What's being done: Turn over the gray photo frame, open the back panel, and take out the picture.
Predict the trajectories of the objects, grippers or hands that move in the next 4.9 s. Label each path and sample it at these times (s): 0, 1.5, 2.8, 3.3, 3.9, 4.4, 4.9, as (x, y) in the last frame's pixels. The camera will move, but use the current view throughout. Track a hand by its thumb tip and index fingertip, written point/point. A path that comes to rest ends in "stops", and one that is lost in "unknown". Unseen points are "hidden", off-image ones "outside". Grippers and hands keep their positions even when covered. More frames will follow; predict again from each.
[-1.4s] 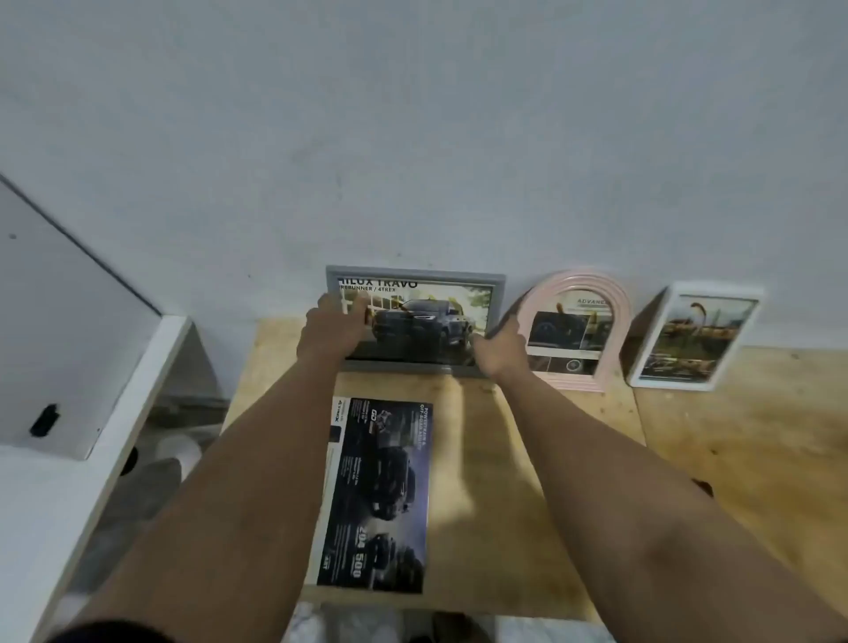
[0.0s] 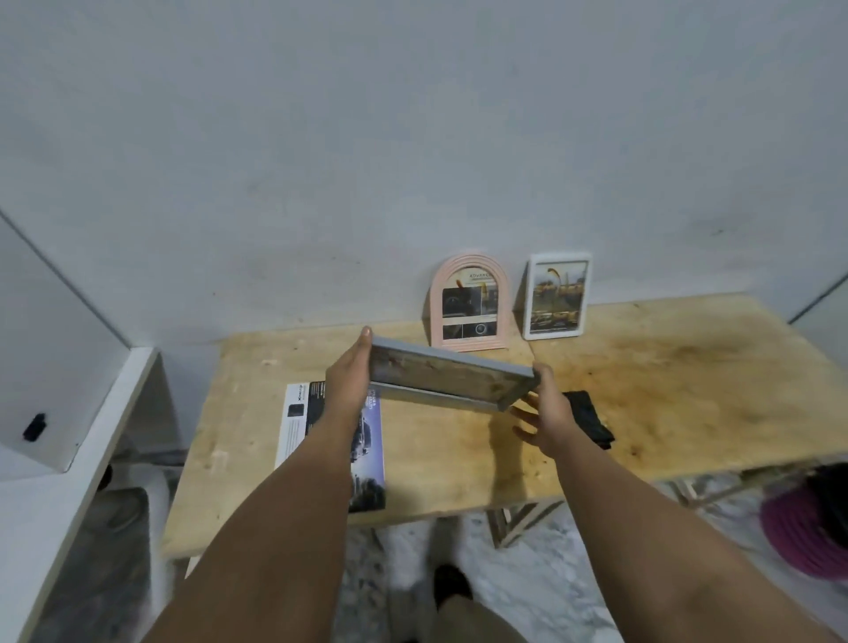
gray photo frame: (448, 373) (465, 430) stops
brown backing board: (448, 377) (462, 433) (464, 433) (462, 433) (462, 431) (463, 428) (466, 425)
left hand: (365, 328)/(382, 353) (399, 459)/(394, 450) (405, 459)/(399, 460) stops
right hand: (531, 365)/(515, 382) (547, 448)/(511, 420) (526, 431)/(539, 436) (538, 441)/(539, 448) (535, 432)/(534, 443) (531, 421)/(536, 437) (535, 429)/(541, 433)

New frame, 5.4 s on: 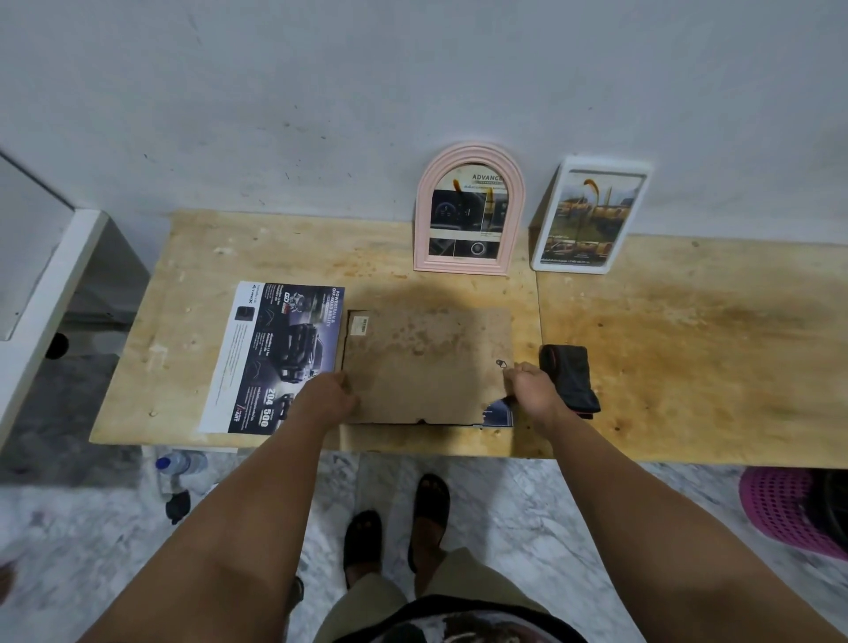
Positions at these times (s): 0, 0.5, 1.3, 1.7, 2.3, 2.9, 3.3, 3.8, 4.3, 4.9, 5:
brown backing board: (429, 366) (429, 360) (475, 331) (567, 322) (586, 337) stops
pickup truck and car seat picture: hidden hidden (425, 375) (425, 375) (425, 375) (428, 367) (428, 367) (428, 366) (427, 366) (427, 362) (428, 357)
left hand: (351, 397)/(344, 396) (345, 390)/(339, 393) (345, 388)/(332, 398) (359, 378)/(340, 373) (369, 377)/(346, 381) (360, 377)/(347, 390) (351, 387)/(344, 393) (347, 391)/(340, 391) (345, 388)/(341, 390) (349, 389)/(337, 397) (347, 384)/(334, 397)
right hand: (507, 371)/(518, 381) (488, 370)/(500, 372) (551, 336)/(556, 324) (659, 326)/(655, 315) (672, 343)/(697, 354) (478, 364)/(485, 322) (462, 377)/(482, 322) (462, 378)/(479, 321) (462, 377)/(479, 317) (485, 342)/(486, 323) (493, 333)/(485, 321)

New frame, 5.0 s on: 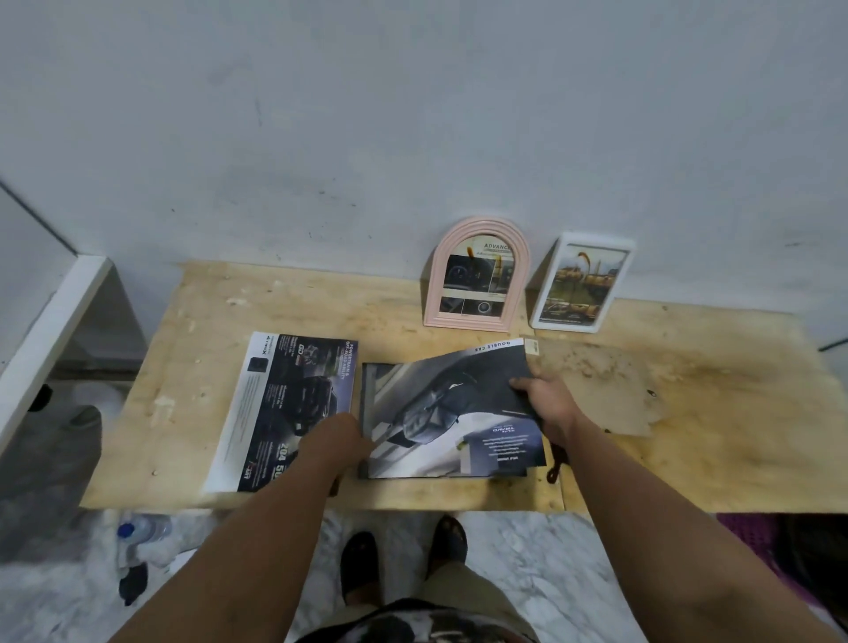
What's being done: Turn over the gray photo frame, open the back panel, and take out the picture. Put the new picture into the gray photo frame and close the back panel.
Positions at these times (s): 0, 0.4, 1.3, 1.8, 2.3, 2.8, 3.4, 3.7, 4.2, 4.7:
pickup truck and car seat picture: (453, 411) (442, 370) (187, 398) (183, 432) (185, 422) (185, 423) (177, 422) stops
dark car advertisement picture: (282, 411) (282, 411) (282, 411) (284, 422) (291, 419) (294, 400) (380, 346) (430, 356) (461, 372) (442, 414)
left hand: (369, 438)/(355, 451) (334, 365)/(339, 374) (77, 470)/(77, 475) (168, 474)/(109, 459) (209, 447)/(168, 430) (213, 447)/(169, 427) (246, 402)/(242, 416) (344, 353)/(355, 379) (392, 371)/(390, 368) (384, 394)/(384, 391)
right hand: (512, 388)/(504, 376) (505, 338)/(497, 323) (241, 328)/(232, 320) (255, 346)/(250, 327) (281, 380)/(285, 334) (303, 342)/(290, 329) (395, 304)/(388, 297) (467, 316)/(454, 302) (528, 359)/(519, 348) (512, 420)/(516, 405)

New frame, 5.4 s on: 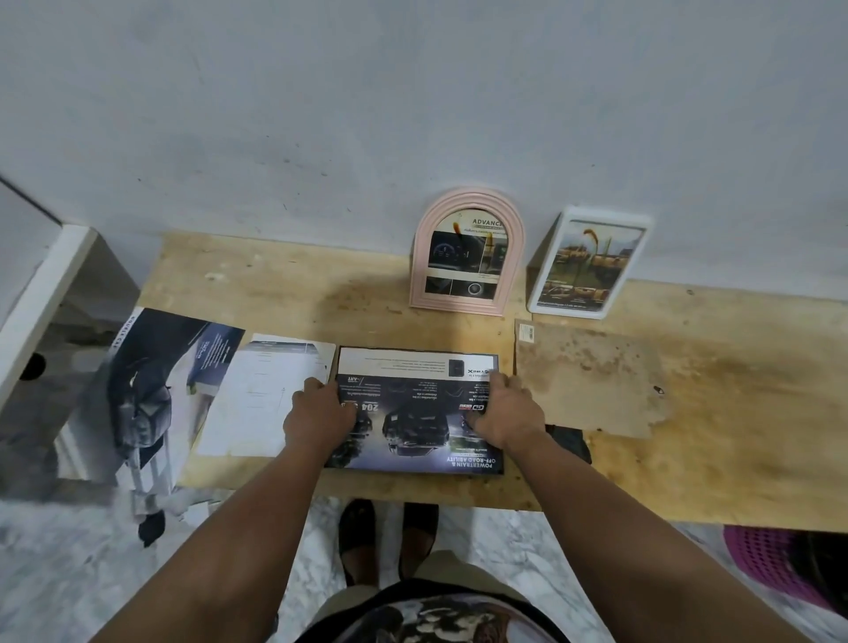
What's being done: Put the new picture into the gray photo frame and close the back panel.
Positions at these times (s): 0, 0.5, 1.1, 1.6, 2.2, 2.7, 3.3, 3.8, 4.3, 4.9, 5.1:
brown backing board: (590, 378) (590, 378) (594, 374) (599, 377) (600, 383) (555, 396) (415, 407) (417, 419) (413, 418) (410, 413) (410, 411)
dark car advertisement picture: (417, 410) (416, 409) (414, 411) (417, 410) (416, 411) (418, 413) (427, 463) hidden hidden hidden hidden
left hand: (352, 403)/(340, 398) (367, 415)/(356, 380) (355, 391)/(345, 369) (366, 394)/(355, 370) (373, 411)/(356, 376) (367, 421)/(357, 402) (339, 417)/(330, 403) (343, 430)/(336, 408) (346, 431)/(336, 405) (347, 423)/(334, 399) (345, 420)/(336, 403)
right hand: (466, 418)/(490, 379) (443, 420)/(454, 378) (560, 366)/(577, 361) (606, 398)/(654, 419) (647, 418)/(651, 417) (625, 437)/(628, 431) (479, 431)/(481, 425) (485, 449)/(512, 429) (459, 447)/(473, 417) (448, 430)/(469, 392) (453, 432)/(464, 395)

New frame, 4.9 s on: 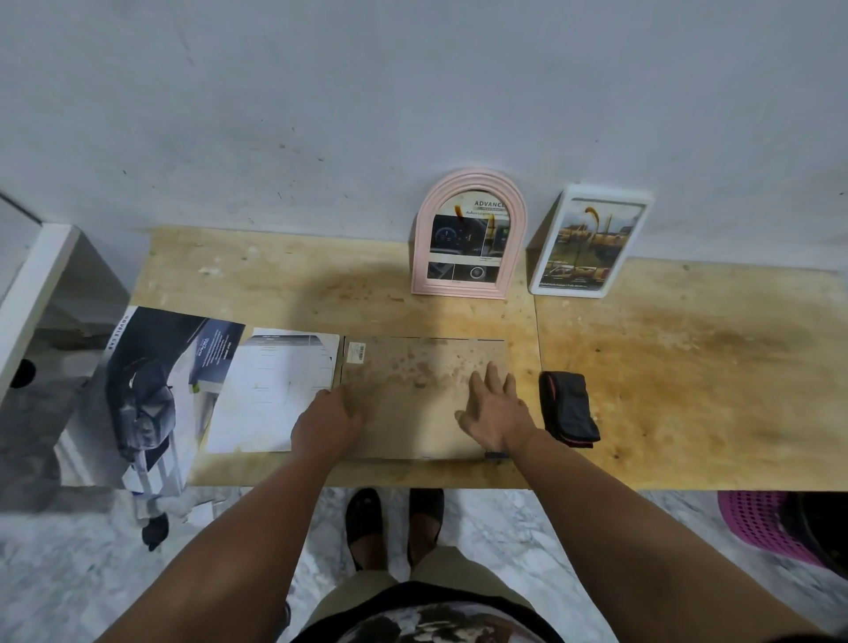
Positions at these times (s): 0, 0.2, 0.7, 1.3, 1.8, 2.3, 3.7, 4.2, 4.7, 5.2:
gray photo frame: (423, 398) (423, 398) (423, 398) (423, 398) (423, 398) (423, 398) (423, 398) (423, 398) (421, 400) (435, 382)
brown backing board: (425, 398) (424, 397) (420, 398) (420, 396) (419, 395) (420, 396) (423, 396) (423, 399) (421, 401) (436, 381)
left hand: (359, 412)/(343, 389) (356, 410)/(344, 393) (397, 406)/(383, 363) (410, 427)/(381, 355) (410, 429)/(382, 355) (378, 445)/(367, 391) (387, 413)/(372, 366) (368, 398)/(366, 372) (353, 432)/(338, 410) (316, 404)/(341, 383)
right hand: (459, 414)/(477, 375) (465, 415)/(472, 379) (441, 408)/(466, 354) (460, 437)/(467, 360) (463, 432)/(468, 362) (469, 443)/(470, 382) (444, 417)/(477, 355) (475, 377)/(488, 358) (509, 433)/(509, 416) (526, 407)/(522, 395)

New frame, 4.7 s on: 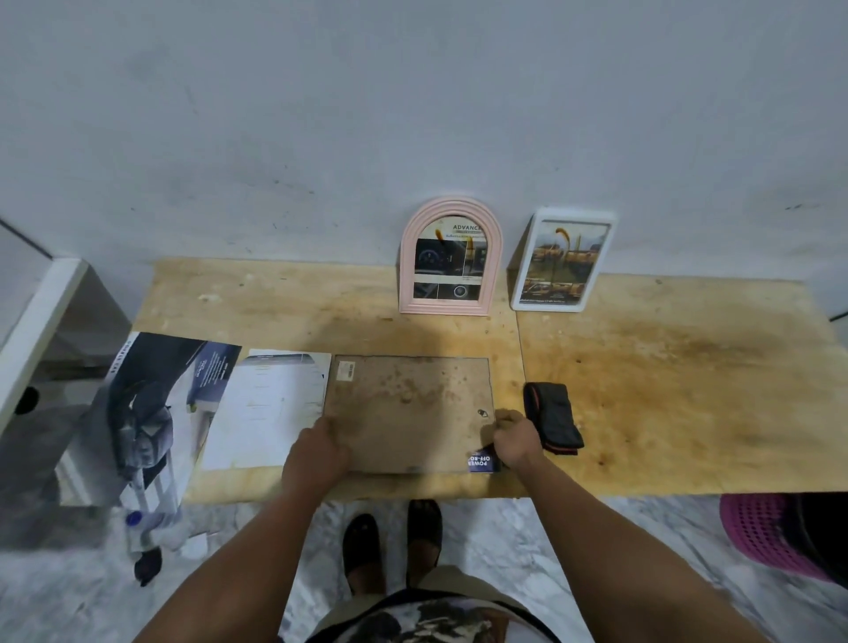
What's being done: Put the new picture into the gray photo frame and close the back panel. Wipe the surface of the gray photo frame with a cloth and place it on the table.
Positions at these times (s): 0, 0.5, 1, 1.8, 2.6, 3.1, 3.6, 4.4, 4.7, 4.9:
gray photo frame: (409, 414) (421, 393) (431, 391) (417, 379) (414, 398) (413, 394) (415, 395) stops
brown backing board: (409, 414) (421, 392) hidden hidden hidden hidden hidden hidden hidden hidden
dark car advertisement picture: hidden hidden (431, 396) (417, 382) (414, 396) (414, 392) (416, 394) (425, 405) stops
black cloth: (554, 416) (554, 416) (554, 416) (554, 416) (554, 416) (544, 407) (562, 406) (457, 372) (461, 353) (466, 342)
left hand: (343, 444)/(330, 424) (307, 416)/(331, 395) (339, 354)/(347, 361) (329, 355)/(339, 375) (342, 397)/(344, 403) (351, 400)/(336, 390) (356, 403)/(335, 390) (442, 373)/(427, 346) (428, 340)/(427, 340) (436, 328)/(443, 342)
right hand: (495, 443)/(494, 426) (509, 415)/(505, 404) (534, 359)/(544, 374) (510, 366)/(493, 376) (502, 394)/(492, 399) (523, 419)/(553, 399) (577, 406)/(569, 395) (455, 343)/(443, 350) (467, 322)/(457, 326) (472, 312)/(462, 314)

